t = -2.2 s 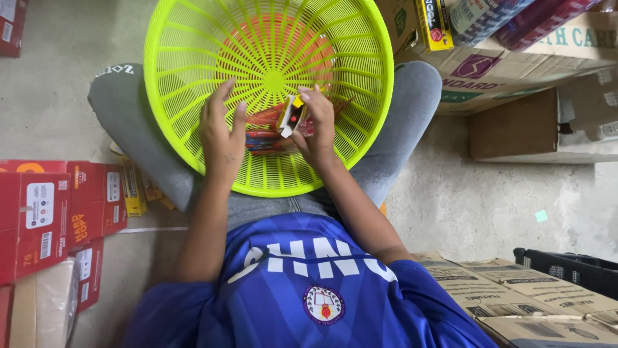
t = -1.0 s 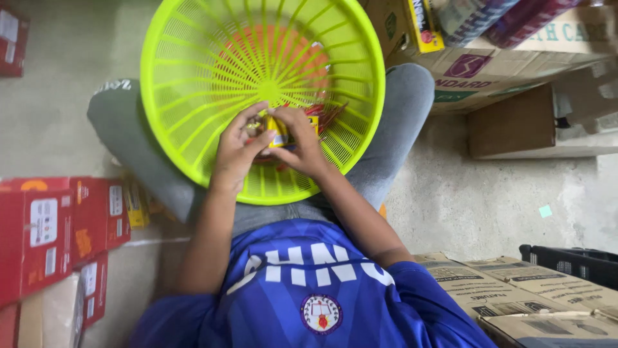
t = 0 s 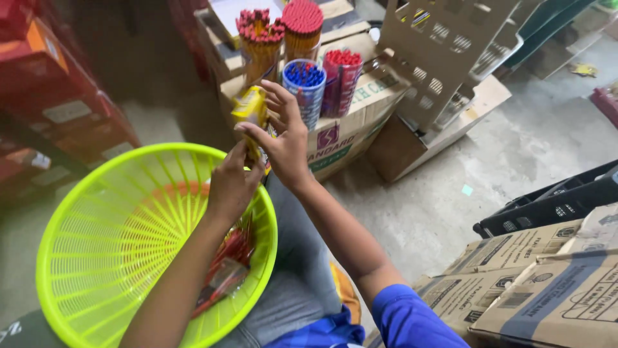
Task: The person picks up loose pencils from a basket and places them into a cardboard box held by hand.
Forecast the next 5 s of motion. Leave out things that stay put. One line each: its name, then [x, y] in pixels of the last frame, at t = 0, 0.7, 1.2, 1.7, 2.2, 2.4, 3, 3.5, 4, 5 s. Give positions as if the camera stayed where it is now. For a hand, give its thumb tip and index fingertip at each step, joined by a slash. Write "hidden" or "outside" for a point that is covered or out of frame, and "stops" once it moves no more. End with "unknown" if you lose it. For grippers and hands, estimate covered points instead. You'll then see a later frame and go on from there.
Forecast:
yellow Mongol pencil box: [251, 118] [248, 121] [243, 120] [408, 113] stops
yellow Mongol pencil box: hidden hidden hidden hidden hidden hidden [169, 302] [175, 297] outside [241, 245]
left hand: [264, 158]/[252, 142] [246, 130]/[240, 119] [256, 140]/[246, 124] [204, 231]/[189, 202] outside [147, 339]/[128, 335] [212, 291]/[202, 292] [226, 279]/[211, 288] [183, 329]/[184, 317] [231, 198]/[216, 175]
right hand: [240, 126]/[265, 84] [261, 148]/[264, 135] [259, 145]/[265, 132] [191, 181]/[194, 163] outside/[158, 340] outside [198, 317]/[190, 303] [195, 313]/[189, 299] [213, 298]/[182, 286] [276, 221]/[268, 186]

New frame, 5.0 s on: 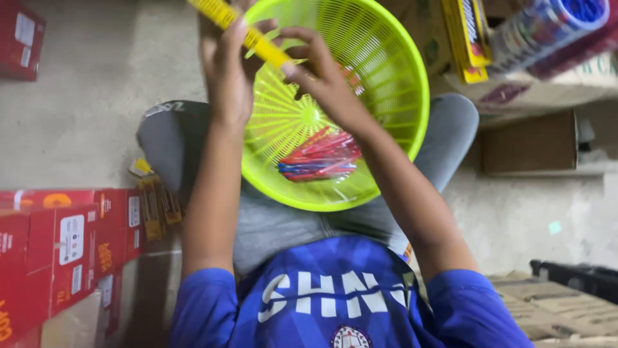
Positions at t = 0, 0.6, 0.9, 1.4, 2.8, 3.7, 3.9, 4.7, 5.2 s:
yellow Mongol pencil box: [243, 32] [404, 30] [427, 33] [428, 62] [461, 88] [405, 51] [395, 52] [378, 53] [375, 63]
left hand: [238, 25]/outside [311, 53]/[286, 18] [335, 71]/[327, 43] [342, 122]/[331, 92] [342, 129]/[329, 91] [339, 132]/[330, 91] [341, 131]/[333, 90] [338, 135]/[327, 103] [337, 137]/[341, 103]
right hand: [280, 77]/[284, 34] [331, 123]/[345, 71] [343, 112]/[349, 77] [361, 103]/[347, 93] [290, 328]/[277, 327] [357, 143]/[355, 135] [367, 94]/[373, 69] [347, 148]/[348, 145] [452, 139]/[448, 130]

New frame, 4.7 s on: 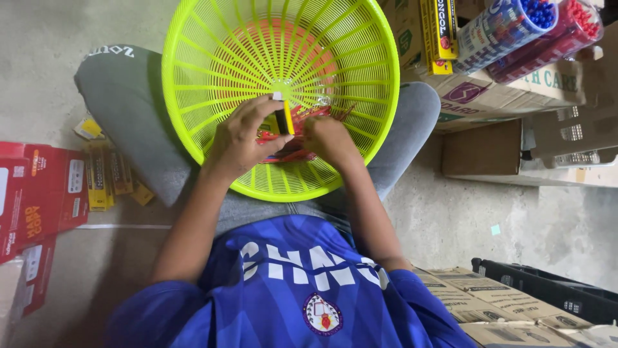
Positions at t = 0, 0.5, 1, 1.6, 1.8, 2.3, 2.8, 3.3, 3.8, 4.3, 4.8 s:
yellow Mongol pencil box: [282, 116] [284, 118] [282, 114] [283, 113] [281, 113] [273, 107] stops
red pen: hidden [353, 141] [305, 141] [295, 135] hidden hidden hidden hidden hidden hidden hidden
red pen: hidden hidden hidden hidden hidden hidden [345, 117] [329, 129] [302, 137] [289, 120] [279, 123]
left hand: [290, 137]/[279, 101] [289, 138]/[295, 102] [287, 136]/[295, 99] [288, 136]/[293, 102] [288, 134]/[292, 99] [279, 129]/[280, 93] [280, 127]/[282, 91] [277, 124]/[276, 86] [278, 125]/[277, 89] [284, 125]/[280, 89] [284, 129]/[279, 92]
right hand: [308, 142]/[309, 138] [404, 167]/[401, 155] [324, 160]/[321, 147] [307, 156]/[305, 136] [315, 134]/[318, 122] [299, 135]/[293, 120] [353, 110]/[348, 100] [343, 123]/[327, 103] [318, 150]/[320, 138] [309, 139]/[313, 133] [294, 136]/[293, 127]

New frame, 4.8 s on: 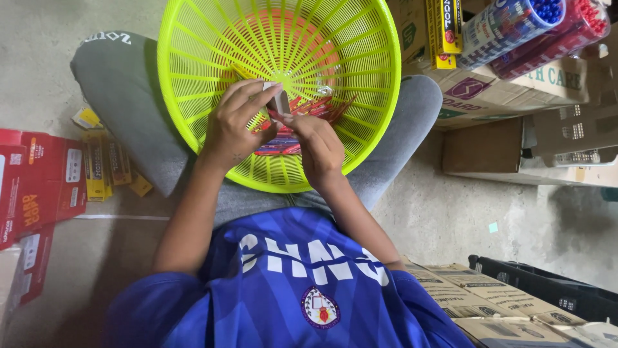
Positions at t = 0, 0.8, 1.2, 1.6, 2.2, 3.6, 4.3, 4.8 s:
right hand: [293, 129]/[292, 119] [307, 111]/[311, 92] [290, 146]/[289, 132] [299, 147]/[298, 136] [357, 132]/[367, 122] [279, 151]/[280, 129] [317, 126]/[314, 111] [333, 133]/[338, 122]

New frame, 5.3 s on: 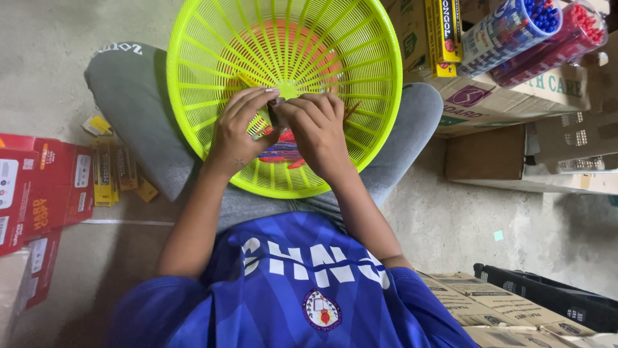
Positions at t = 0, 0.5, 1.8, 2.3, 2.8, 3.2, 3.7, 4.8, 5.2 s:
yellow Mongol pencil box: [269, 106] [269, 113] [289, 115] [287, 117] [292, 120] [292, 121] [298, 118] stops
red pen: hidden hidden hidden hidden hidden hidden hidden [204, 102] [228, 106]
left hand: [280, 128]/[277, 92] [281, 130]/[272, 94] [277, 132]/[280, 88] [275, 132]/[280, 89] [257, 121]/[255, 104] [268, 138]/[263, 138] [266, 137]/[267, 127] [219, 154]/[225, 141] [266, 134]/[271, 136]
right hand: [288, 123]/[279, 105] [286, 120]/[278, 104] [290, 132]/[307, 113] [289, 135]/[317, 105] [293, 137]/[313, 106] [298, 139]/[313, 107] [301, 145]/[319, 107] [304, 143]/[320, 110] [302, 145]/[314, 113]

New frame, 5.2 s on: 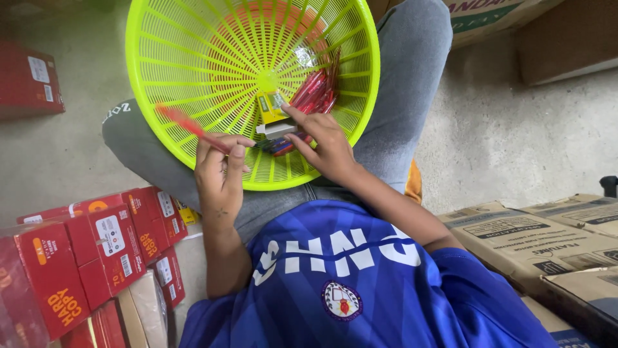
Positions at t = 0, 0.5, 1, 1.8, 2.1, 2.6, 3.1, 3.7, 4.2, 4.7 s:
yellow Mongol pencil box: [274, 114] [273, 116] [270, 114] [269, 115] [268, 115] [266, 118] [266, 117] [269, 110] [282, 103] [281, 103]
red pen: [196, 130] [221, 180] [246, 163] [270, 127] [268, 130] hidden hidden hidden hidden hidden
left hand: [241, 144]/[249, 143] [259, 140]/[255, 131] [275, 138]/[250, 125] [276, 148]/[234, 127] [272, 140]/[264, 123] [266, 144]/[257, 133] [236, 142]/[233, 139] [271, 131]/[276, 120] [271, 123]/[273, 108] [272, 125]/[270, 111]
right hand: [289, 140]/[286, 105] [284, 143]/[276, 106] [283, 142]/[275, 108] [282, 142]/[276, 107] [281, 144]/[273, 109] [280, 144]/[272, 110] [279, 143]/[276, 108] [283, 133]/[279, 103] [296, 124]/[288, 98] [294, 128]/[290, 100]

